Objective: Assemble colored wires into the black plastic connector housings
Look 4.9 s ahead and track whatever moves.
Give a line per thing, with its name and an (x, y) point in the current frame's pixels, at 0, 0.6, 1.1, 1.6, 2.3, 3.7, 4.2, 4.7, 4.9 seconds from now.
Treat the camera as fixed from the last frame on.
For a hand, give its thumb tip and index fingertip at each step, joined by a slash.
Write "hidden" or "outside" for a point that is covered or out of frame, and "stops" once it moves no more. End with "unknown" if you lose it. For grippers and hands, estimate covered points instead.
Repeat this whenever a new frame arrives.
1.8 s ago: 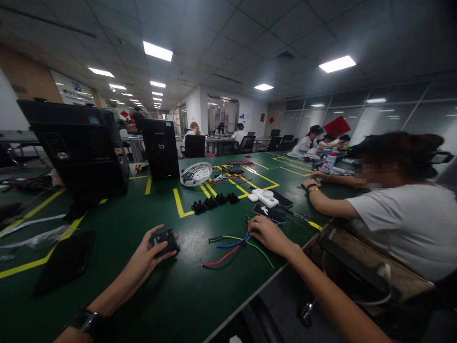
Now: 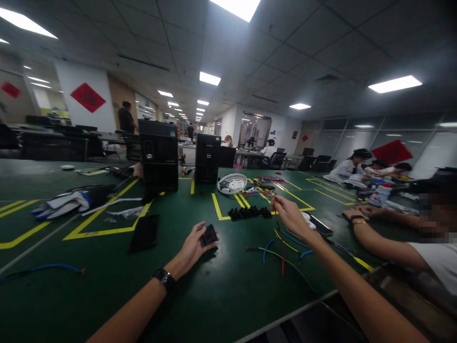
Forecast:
black plastic connector housing: (208, 236) (199, 223) (202, 225) (205, 225) (201, 229) (182, 219) (206, 245) (194, 239) (189, 237)
red wire: (283, 246) (253, 252) (251, 251) (253, 251) (255, 257) (242, 248) (146, 191) (30, 286) (30, 286)
left hand: (206, 227)/(205, 222) (197, 219)/(198, 214) (200, 221)/(202, 215) (206, 226)/(208, 215) (196, 216)/(196, 204) (172, 206)/(173, 195) (195, 220)/(199, 218) unknown
right hand: (274, 204)/(269, 208) (205, 223)/(206, 239) (209, 222)/(209, 242) (208, 225)/(207, 247) (200, 230)/(208, 249) (193, 231)/(190, 245) (154, 195)/(145, 208) (170, 228)/(166, 218) (195, 244)/(187, 227)

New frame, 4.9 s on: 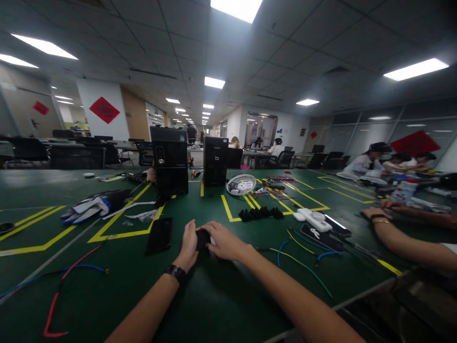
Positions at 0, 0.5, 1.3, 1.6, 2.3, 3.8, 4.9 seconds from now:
black plastic connector housing: (203, 238) (201, 220) stops
black plastic connector housing: (244, 214) (244, 214) (201, 227) (204, 236) (198, 236) (208, 231) (207, 225)
long green and yellow wire: (301, 264) (301, 264) (301, 264) (310, 267) (254, 280) (256, 253) (261, 252)
left hand: (194, 220)/(195, 220) (204, 223)/(201, 213) (204, 225)/(212, 221) (207, 227)/(216, 225) (204, 229)/(209, 223) (206, 223)/(210, 216) (213, 227)/(211, 214)
right hand: (209, 245)/(201, 228) (209, 221)/(211, 212) (203, 231)/(208, 215) (261, 250)/(260, 245) (217, 219)/(214, 216) (214, 227)/(215, 232) (217, 225)/(220, 235)

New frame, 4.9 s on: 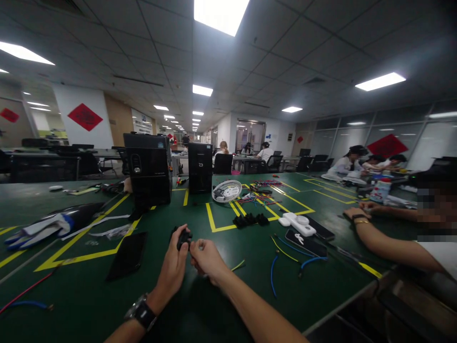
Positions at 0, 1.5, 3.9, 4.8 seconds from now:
black plastic connector housing: (184, 239) (178, 243) (192, 261) (195, 231)
long green and yellow wire: (237, 267) (230, 267) (61, 288) outside
left hand: (185, 243)/(185, 228) (169, 232)/(178, 229) (190, 239)/(195, 239) (171, 244)/(174, 228)
right hand: (190, 239)/(195, 251) (189, 251)/(187, 256) (62, 238)/(50, 249) (197, 237)/(195, 221)

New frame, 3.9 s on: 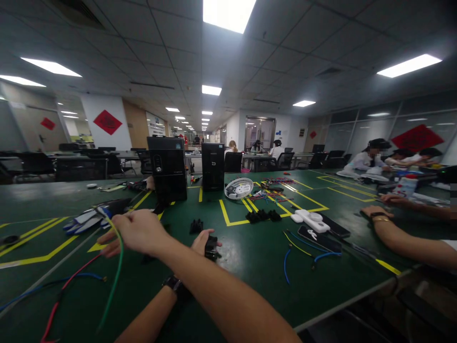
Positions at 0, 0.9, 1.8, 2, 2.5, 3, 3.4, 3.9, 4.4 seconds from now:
black plastic connector housing: (211, 249) (211, 224) stops
long green and yellow wire: (121, 259) (62, 308) stops
left hand: (208, 230)/(212, 230) (191, 234)/(193, 221) (193, 238)/(197, 223) stops
right hand: (115, 223)/(107, 231) (213, 229)/(211, 215) (209, 229)/(209, 215) (210, 229)/(208, 215) (210, 229)/(208, 215) (210, 229)/(209, 215) (210, 229)/(208, 216) (210, 229)/(208, 215) (220, 220)/(220, 206)

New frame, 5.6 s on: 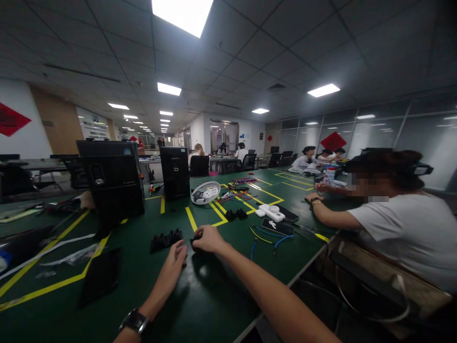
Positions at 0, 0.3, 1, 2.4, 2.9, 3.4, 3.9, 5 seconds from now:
black plastic connector housing: (195, 242) (173, 252) (176, 256) (165, 253) (169, 249) (170, 252) (169, 252) (166, 282)
blue wire: (283, 238) (283, 238) (264, 230) (180, 252) (182, 251) (181, 252) (181, 251) (77, 298)
left hand: (186, 246)/(186, 240) (172, 247)/(178, 240) (175, 243)/(181, 242) (164, 243)/(172, 235) (169, 245)/(177, 235) (169, 245)/(177, 235) (175, 245)/(182, 237) unknown
right hand: (194, 244)/(194, 237) (181, 256)/(176, 243) (262, 235)/(258, 236) (175, 252)/(179, 258) (176, 253)/(181, 261) (176, 253)/(181, 262) (176, 253)/(183, 263) (116, 237)/(109, 254)

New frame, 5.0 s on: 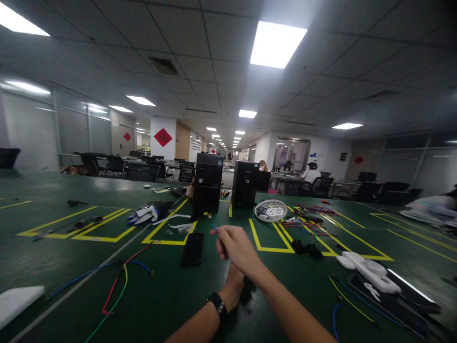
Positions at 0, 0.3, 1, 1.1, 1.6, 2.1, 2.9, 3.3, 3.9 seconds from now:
black plastic connector housing: (242, 288) (240, 295) (257, 245) (255, 243) stops
blue wire: (184, 261) (164, 260) stops
right hand: (217, 228)/(210, 239) (213, 246)/(211, 233) (257, 250)/(254, 240) (255, 249)/(251, 239) (253, 248)/(248, 236) (253, 249)/(248, 236) (253, 250)/(249, 235) (254, 250)/(250, 234) (289, 242)/(289, 232)

